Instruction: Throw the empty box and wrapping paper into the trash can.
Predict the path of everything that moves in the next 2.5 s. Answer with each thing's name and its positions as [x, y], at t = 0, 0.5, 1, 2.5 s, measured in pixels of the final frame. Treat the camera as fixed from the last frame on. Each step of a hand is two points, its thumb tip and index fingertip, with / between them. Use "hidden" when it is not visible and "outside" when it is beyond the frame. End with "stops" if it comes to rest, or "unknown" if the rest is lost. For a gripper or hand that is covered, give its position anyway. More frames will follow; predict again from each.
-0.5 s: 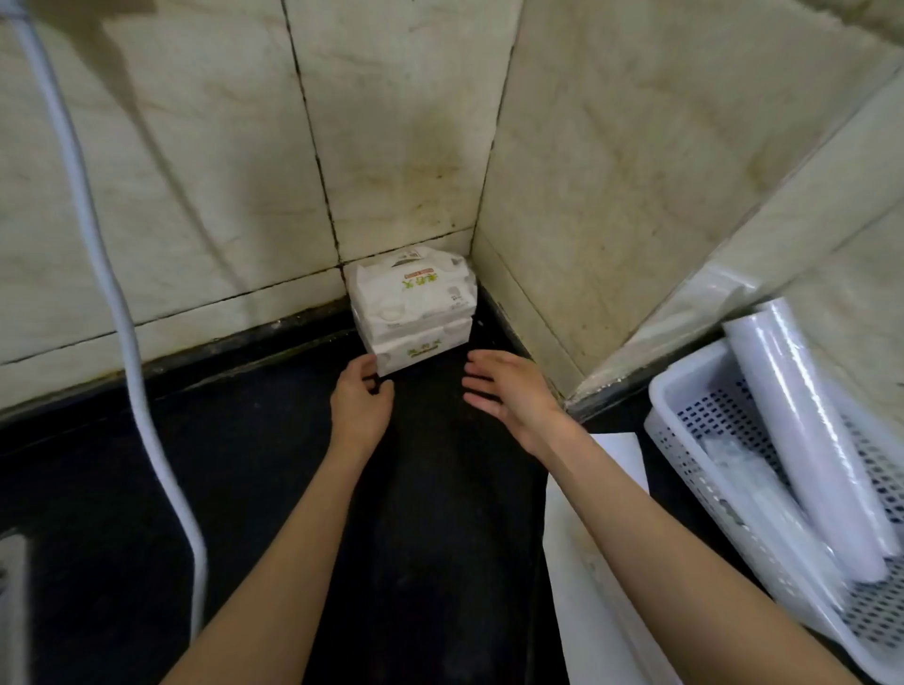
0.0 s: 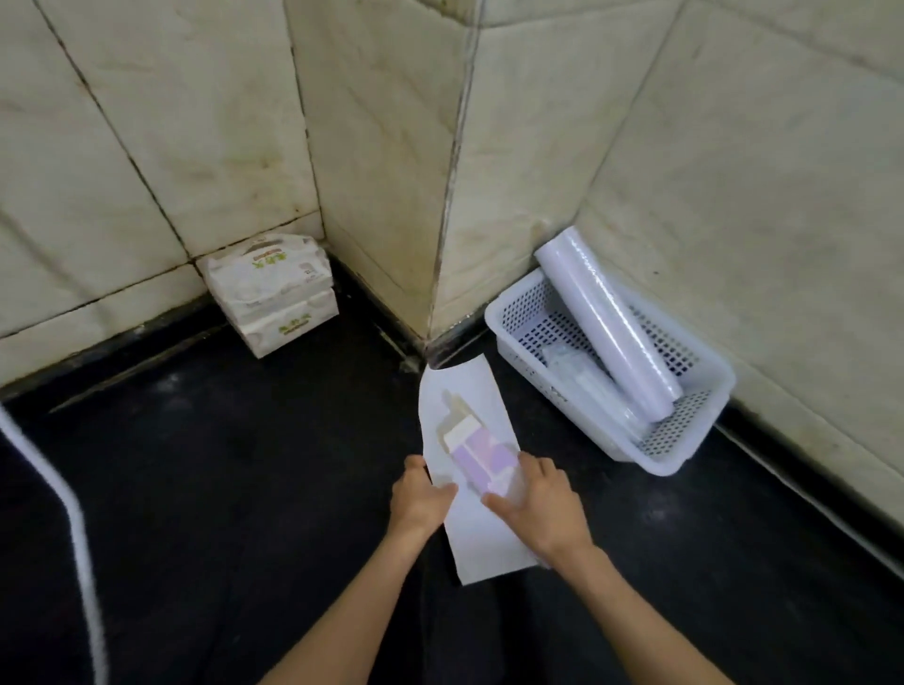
white wrapping paper sheet: [463, 487] [568, 534] outside hidden
purple and white empty box: [483, 459] [653, 583] hidden hidden
left hand: [452, 483]/[435, 468] [517, 525]/[522, 525] outside unknown
right hand: [484, 493]/[517, 453] [631, 595]/[663, 549] outside unknown

